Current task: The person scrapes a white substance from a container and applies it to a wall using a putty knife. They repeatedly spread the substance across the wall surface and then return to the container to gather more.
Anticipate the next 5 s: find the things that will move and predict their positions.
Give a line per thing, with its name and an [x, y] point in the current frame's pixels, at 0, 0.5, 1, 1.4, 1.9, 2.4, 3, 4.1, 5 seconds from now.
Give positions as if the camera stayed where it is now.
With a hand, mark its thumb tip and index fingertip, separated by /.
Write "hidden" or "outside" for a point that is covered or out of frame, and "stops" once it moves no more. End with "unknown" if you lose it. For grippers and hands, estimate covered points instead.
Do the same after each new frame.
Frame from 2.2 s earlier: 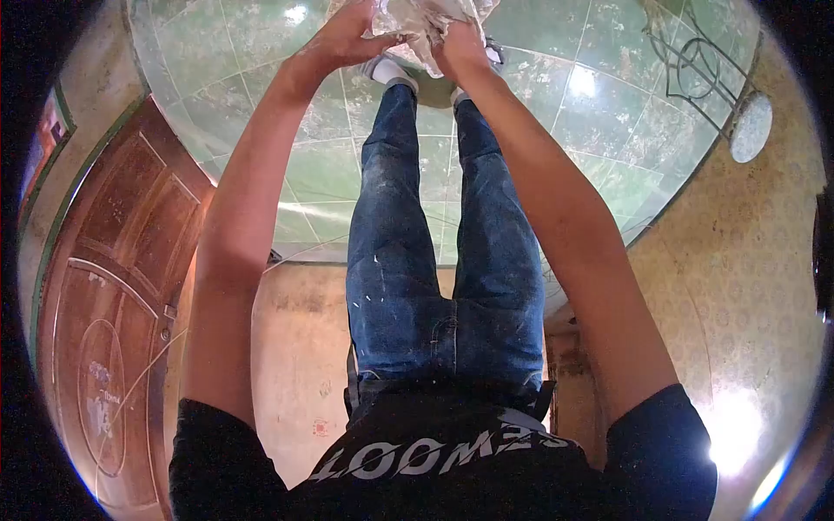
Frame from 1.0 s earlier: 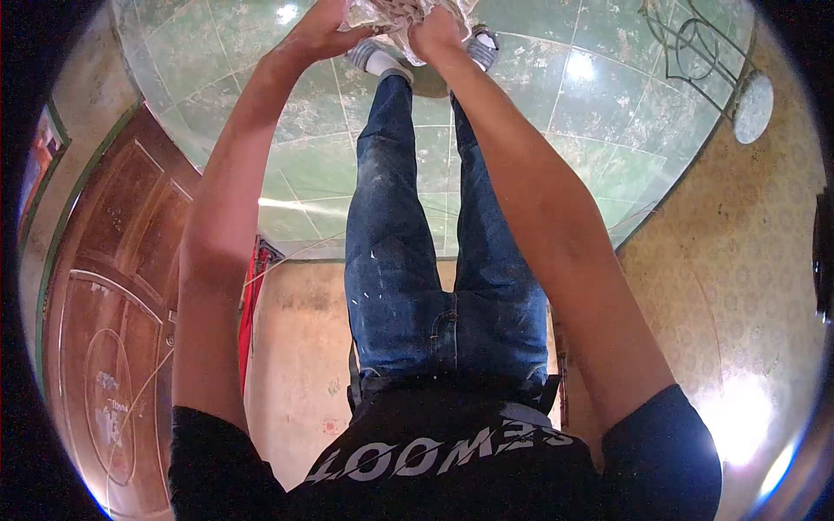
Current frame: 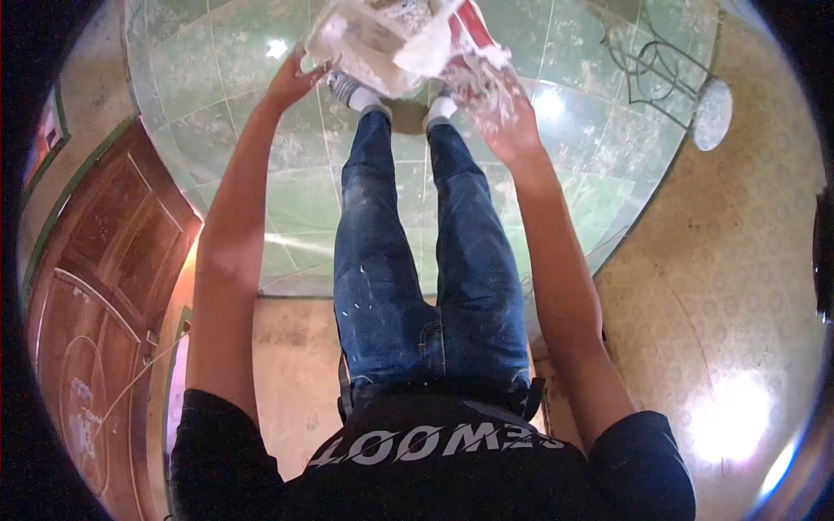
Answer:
red putty scraper: [456, 29] [611, 103] [707, 356] [677, 476] [665, 489] [658, 413] [678, 388] hidden hidden
left hand: [331, 68]/[320, 38] [317, 82]/[312, 76] [267, 202]/[264, 185] [205, 179]/[207, 148] [270, 204]/[250, 170] [421, 288]/[410, 262] [534, 421]/[536, 409] unknown
right hand: [508, 74]/[485, 57] [637, 174]/[622, 143] [639, 390]/[675, 370] [653, 473]/[665, 472] [652, 486]/[657, 486] [648, 421]/[663, 408] [667, 396]/[674, 391] unknown

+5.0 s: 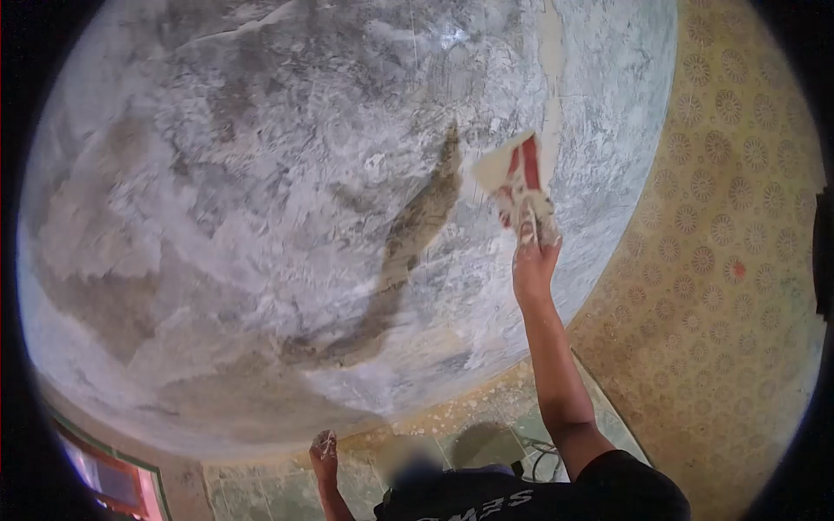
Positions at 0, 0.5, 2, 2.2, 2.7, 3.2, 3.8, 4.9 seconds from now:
red putty scraper: [515, 169] [465, 157] [445, 175] [469, 172] [536, 151] [517, 150] [528, 179] [451, 197]
left hand: [330, 437]/[324, 433] [347, 385]/[345, 379] [353, 389]/[349, 384] [350, 392]/[347, 387] [349, 396]/[344, 388] [354, 389]/[351, 384] [350, 394]/[348, 387] [354, 398]/[349, 388]
right hand: [522, 217]/[522, 200] [465, 203]/[458, 175] [442, 223]/[432, 195] [465, 213]/[459, 189] [526, 183]/[534, 154] [523, 174]/[512, 177] [515, 199]/[518, 190] [463, 240]/[446, 200]

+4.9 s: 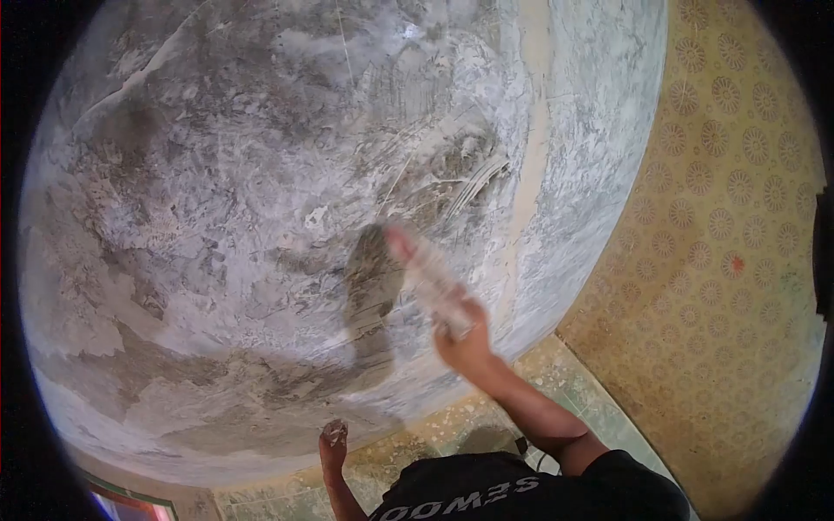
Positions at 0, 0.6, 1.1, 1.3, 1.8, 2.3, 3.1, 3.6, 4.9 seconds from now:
red putty scraper: [416, 257] [416, 294] [446, 95] [436, 236] [445, 57] [465, 136] [477, 17] [460, 269] [404, 75]
right hand: [436, 301]/[407, 271] [445, 322]/[413, 326] [463, 161]/[421, 137] [455, 271]/[419, 276] [501, 103]/[455, 82] [475, 197]/[457, 160] [528, 75]/[507, 35] [488, 280]/[460, 288] [439, 113]/[413, 79]

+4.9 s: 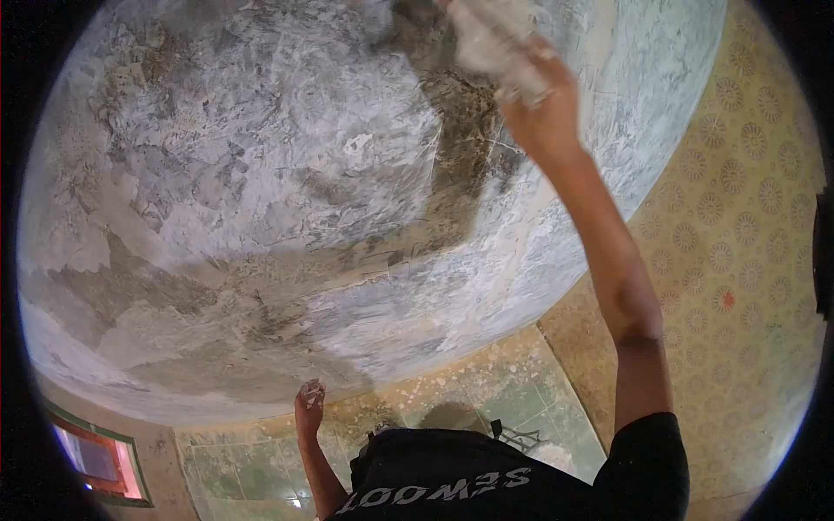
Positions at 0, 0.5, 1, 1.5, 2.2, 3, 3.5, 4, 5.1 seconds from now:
red putty scraper: [485, 29] [411, 250] [455, 18] [481, 174] [455, 262] [463, 268] [590, 27] [467, 281] [558, 14]
left hand: [320, 391]/[316, 382] [323, 378]/[317, 368] [355, 403]/[347, 391] [391, 446]/[385, 435] [396, 449]/[389, 439] [391, 443]/[384, 434] [390, 441]/[382, 432] [389, 447]/[382, 436] [337, 438]/[329, 426]
right hand: [508, 72]/[494, 34] [430, 275]/[400, 264] [500, 56]/[467, 12] [506, 197]/[472, 184] [473, 290]/[455, 278] [475, 289]/[458, 276] [600, 70]/[597, 21] [491, 295]/[462, 285] [562, 78]/[556, 14]

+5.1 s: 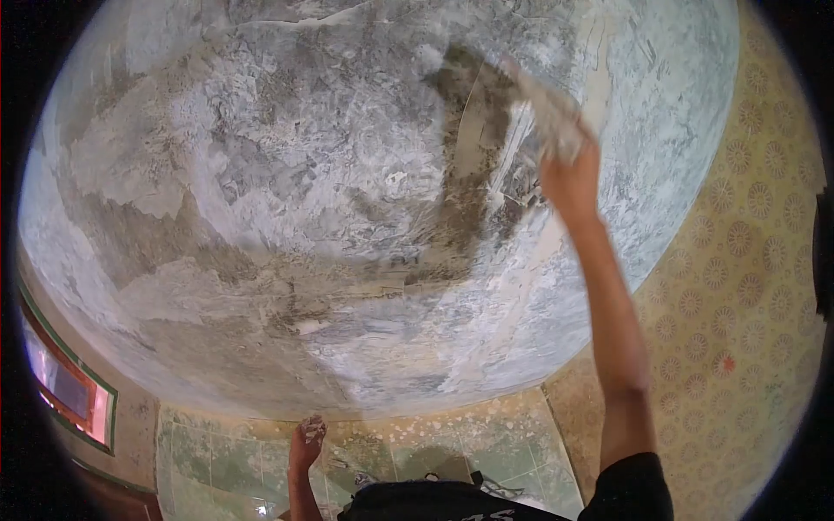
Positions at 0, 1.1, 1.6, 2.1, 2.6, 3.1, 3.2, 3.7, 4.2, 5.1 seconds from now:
red putty scraper: [537, 95] [397, 71] [385, 195] [377, 145] [341, 201] [325, 211] [325, 248] [295, 34] [308, 277] [376, 273]
left hand: [323, 431]/[319, 419] [296, 418]/[292, 408] [290, 421]/[287, 411] [291, 419]/[290, 410] [293, 419]/[290, 409] [290, 420]/[287, 411] [285, 421]/[281, 412] [278, 413]/[276, 405] [257, 418]/[255, 410] [257, 415]/[256, 407]
right hand: [540, 142]/[533, 96] [416, 120]/[379, 79] [416, 235]/[389, 209] [424, 179]/[362, 150] [368, 241]/[325, 211] [344, 241]/[301, 219] [351, 278]/[305, 258] [324, 55]/[291, 34] [339, 297]/[288, 285] [384, 301]/[368, 272]

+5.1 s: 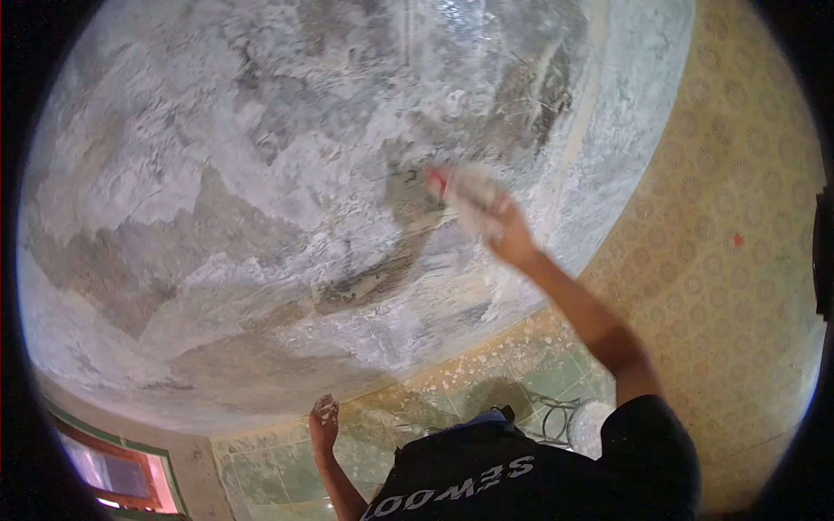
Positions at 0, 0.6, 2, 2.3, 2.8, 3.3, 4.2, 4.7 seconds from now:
red putty scraper: [464, 190] [496, 206] hidden [542, 203] [592, 43] [521, 176] [569, 48] [474, 187]
left hand: [335, 406]/[330, 397] [378, 399]/[372, 391] [438, 386]/[428, 379] [440, 391]/[430, 384] [441, 393]/[431, 387] [432, 411]/[420, 404] [401, 419]/[393, 413] [372, 409]/[363, 402]
right hand: [474, 218]/[459, 189] [505, 228]/[491, 212] [618, 58]/[612, 30] [544, 215]/[538, 198] [591, 47]/[585, 16] [530, 199]/[522, 182] [583, 74]/[571, 47] [481, 217]/[466, 196]

